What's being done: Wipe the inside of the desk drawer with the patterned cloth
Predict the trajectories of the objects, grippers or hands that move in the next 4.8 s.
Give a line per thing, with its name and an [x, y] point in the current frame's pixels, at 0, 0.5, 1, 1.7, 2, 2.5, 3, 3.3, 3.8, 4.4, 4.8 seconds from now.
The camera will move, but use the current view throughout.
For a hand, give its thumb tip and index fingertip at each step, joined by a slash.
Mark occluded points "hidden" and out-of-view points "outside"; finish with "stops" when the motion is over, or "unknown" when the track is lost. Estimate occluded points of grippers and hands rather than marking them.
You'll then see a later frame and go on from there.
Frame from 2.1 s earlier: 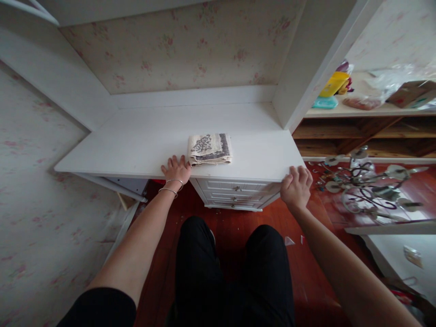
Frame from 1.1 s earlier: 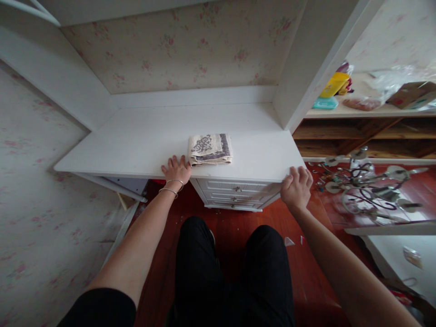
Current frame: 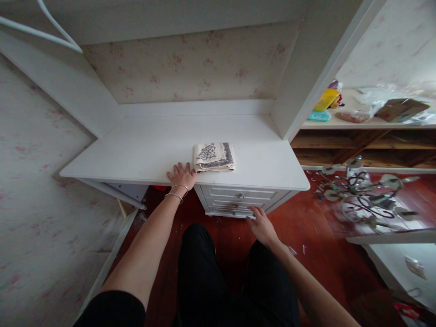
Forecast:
cream patterned cloth: [214, 156] [214, 156] [214, 156] [214, 159] [215, 165] [213, 170] [223, 208] [226, 207] [255, 210] [266, 255] [227, 249]
wooden drawer with white front: [240, 194] [241, 196] [247, 216] [249, 251] stops
right hand: [250, 216]/[249, 208] [238, 198]/[236, 196] [244, 247]/[239, 241] [250, 322]/[243, 315] [253, 324]/[243, 308] [248, 317]/[242, 308] unknown

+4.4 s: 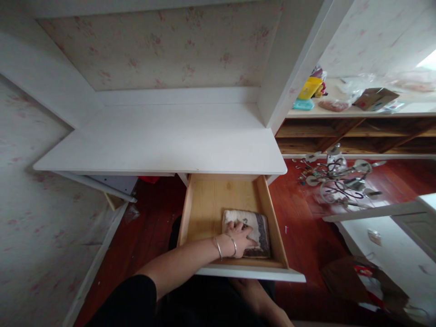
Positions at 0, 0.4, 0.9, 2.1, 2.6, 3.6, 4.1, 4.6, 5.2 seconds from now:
cream patterned cloth: [246, 233] [211, 231] [212, 193] [246, 233] [209, 229] [239, 195] [226, 209] [211, 225] [213, 192]
left hand: [247, 254]/[257, 247] [208, 248]/[220, 238] [209, 203]/[220, 197] [243, 249]/[252, 248] [196, 242]/[212, 237] [238, 210]/[247, 200] unknown
right hand: [229, 273]/[223, 273] [230, 275]/[225, 275] [229, 274]/[225, 274] [228, 273]/[224, 270] [227, 274]/[224, 276] [227, 272]/[223, 276] [227, 274]/[223, 276] [227, 274]/[223, 279] [227, 274]/[230, 293]

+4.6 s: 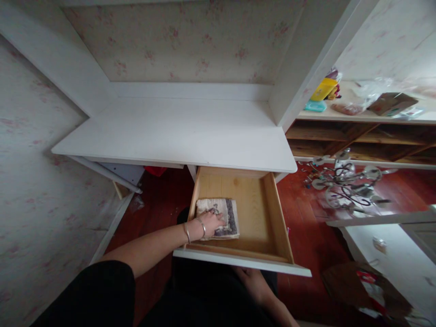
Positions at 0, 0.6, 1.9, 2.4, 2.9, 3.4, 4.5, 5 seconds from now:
cream patterned cloth: [217, 218] [220, 187] [225, 179] [262, 188] [265, 237] [213, 229] [222, 199] [234, 190]
left hand: [214, 231]/[223, 227] [221, 202]/[227, 190] [234, 182]/[229, 174] [268, 200]/[269, 188] [254, 249]/[277, 239] [206, 239]/[213, 243] [217, 203]/[219, 193] unknown
right hand: [233, 263]/[228, 268] [233, 263]/[235, 281] [235, 266]/[233, 282] [236, 264]/[233, 278] [235, 265]/[229, 268] [234, 267]/[228, 270] [235, 265]/[232, 280] [235, 265]/[231, 279]

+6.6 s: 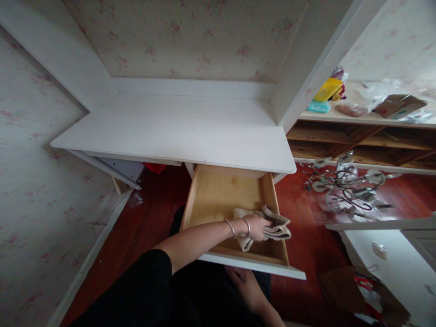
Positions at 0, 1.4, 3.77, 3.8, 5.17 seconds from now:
cream patterned cloth: [263, 226] [202, 187] [265, 190] [265, 193] [205, 193]
left hand: [264, 241]/[275, 232] [201, 196]/[204, 194] [273, 203]/[271, 197] [273, 206]/[271, 200] [211, 200]/[208, 202]
right hand: [227, 266]/[227, 281] [225, 270]/[220, 269] [227, 264]/[222, 274] stops

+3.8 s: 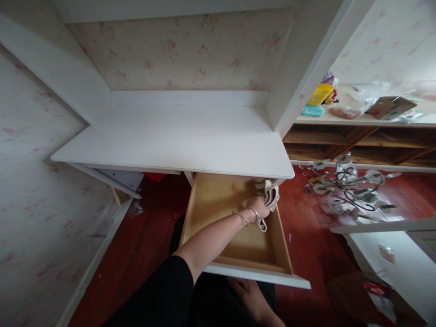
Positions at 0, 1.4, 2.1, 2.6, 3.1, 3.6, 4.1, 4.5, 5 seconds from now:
cream patterned cloth: [265, 199] [205, 202] [216, 206] [218, 211] [189, 205] [197, 187] [191, 227] [189, 253] [265, 267]
left hand: [273, 212]/[271, 206] [211, 208]/[209, 211] [206, 211]/[218, 202] [204, 213]/[217, 204] [189, 209]/[199, 206] [192, 192]/[203, 186] [180, 235]/[195, 227] [179, 261]/[190, 264] [258, 277]/[269, 274]
right hand: [230, 276]/[226, 287] [228, 279]/[224, 289] [228, 277]/[225, 289] [228, 276]/[227, 291] [228, 276]/[226, 289] [227, 276]/[224, 287] [228, 278]/[222, 277] [229, 279]/[222, 276] [229, 278]/[224, 281]

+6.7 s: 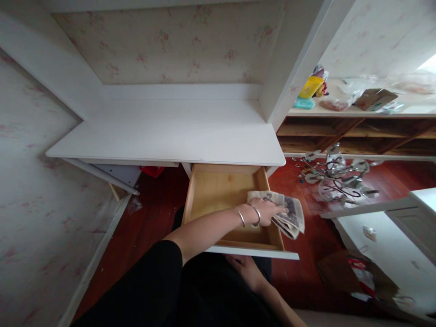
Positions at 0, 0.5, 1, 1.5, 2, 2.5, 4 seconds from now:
cream patterned cloth: [279, 213] [263, 245] [198, 238] [186, 200] [193, 179] hidden [286, 242]
left hand: [270, 219]/[287, 212] [254, 253]/[264, 247] [192, 231]/[203, 227] [185, 202]/[194, 199] [193, 180]/[200, 176] unknown

